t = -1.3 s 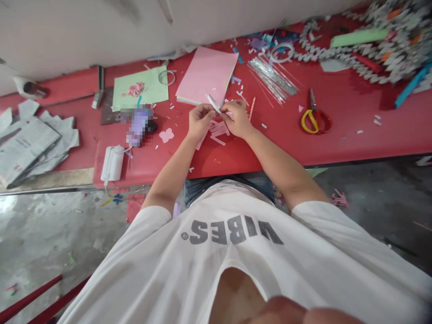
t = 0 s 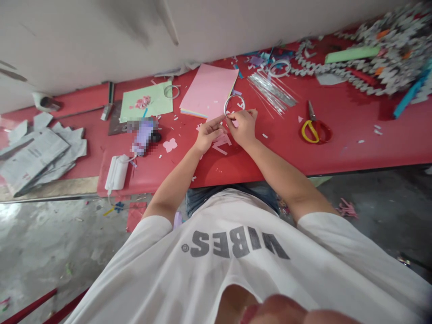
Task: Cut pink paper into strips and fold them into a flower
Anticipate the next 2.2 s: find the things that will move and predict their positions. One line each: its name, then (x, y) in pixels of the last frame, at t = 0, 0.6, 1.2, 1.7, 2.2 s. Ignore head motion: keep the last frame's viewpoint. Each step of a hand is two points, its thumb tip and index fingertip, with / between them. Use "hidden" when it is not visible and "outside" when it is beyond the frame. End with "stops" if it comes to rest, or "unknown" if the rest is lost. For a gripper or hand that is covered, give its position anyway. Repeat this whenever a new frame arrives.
white tape roll: (234, 107) (233, 111) (225, 114) (234, 118) (234, 118)
small folded pink paper piece: (221, 122) (222, 123) (216, 122) (203, 117) (223, 122)
left hand: (223, 132)/(226, 116) (224, 133)/(224, 117) (216, 116)/(215, 126) (204, 113)/(204, 118) (221, 132)/(225, 121)
right hand: (227, 116)/(228, 121) (225, 119)/(227, 124) (219, 124)/(221, 127) (232, 121)/(232, 123) (226, 122)/(229, 120)

